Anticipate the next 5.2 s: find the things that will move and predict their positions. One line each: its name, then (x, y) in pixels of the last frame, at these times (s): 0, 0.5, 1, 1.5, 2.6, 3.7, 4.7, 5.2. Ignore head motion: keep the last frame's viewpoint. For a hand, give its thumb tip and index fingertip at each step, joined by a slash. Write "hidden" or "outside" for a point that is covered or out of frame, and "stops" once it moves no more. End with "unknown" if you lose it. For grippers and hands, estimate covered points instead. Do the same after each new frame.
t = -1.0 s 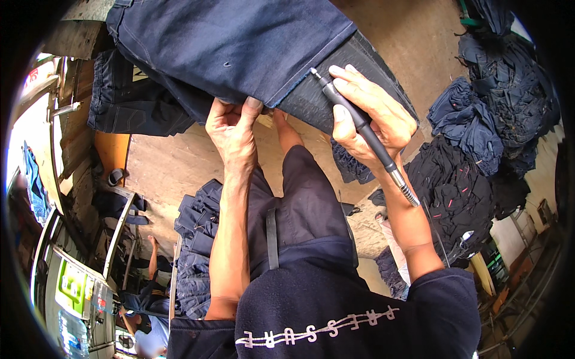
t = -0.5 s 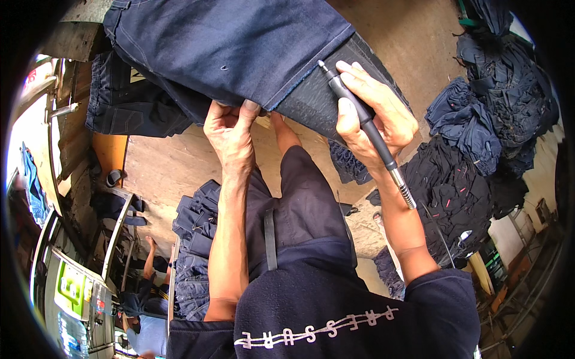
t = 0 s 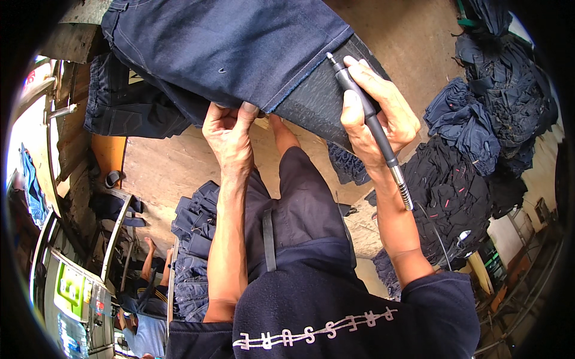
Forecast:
navy denim shorts: (225, 52) (224, 53) (226, 56) (207, 20) (376, 122) (262, 2) (271, 6) (287, 26)
black flex-shaft rotary tool handpiece: (370, 117) (366, 120) (349, 139) (440, 140) (473, 123) (321, 107) (223, 44) (244, 39)
left hand: (253, 100)/(240, 91) (253, 100)/(240, 91) (255, 99)/(244, 89) (124, 77)/(110, 65) (348, 83)/(333, 77) outside unknown
right hand: (348, 91)/(355, 68) (344, 95)/(348, 74) (326, 117)/(323, 96) (434, 84)/(429, 69) (462, 97)/(471, 95) (273, 81)/(311, 47) (215, 20)/outside (219, 7)/outside

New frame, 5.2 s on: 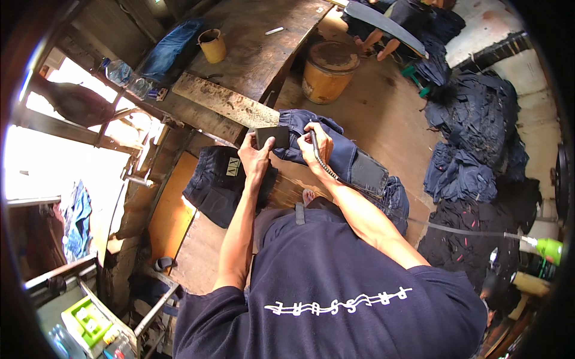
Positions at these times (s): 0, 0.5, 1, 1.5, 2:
navy denim shorts: (325, 144) (313, 138) (314, 150) (314, 145) (320, 156)
black flex-shaft rotary tool handpiece: (315, 148) (327, 145) (328, 135) (330, 125) (332, 142)
small black rectangular pad: (272, 137) (284, 139) (290, 142) (292, 135) (300, 143)
left hand: (271, 134)/(257, 126) (276, 138)/(261, 127) (285, 143)/(268, 134) (284, 136)/(270, 131) (293, 143)/(280, 132)
right hand: (305, 136)/(308, 129) (315, 135)/(318, 129) (308, 134)/(313, 120) (304, 121)/(312, 108) (317, 140)/(323, 128)

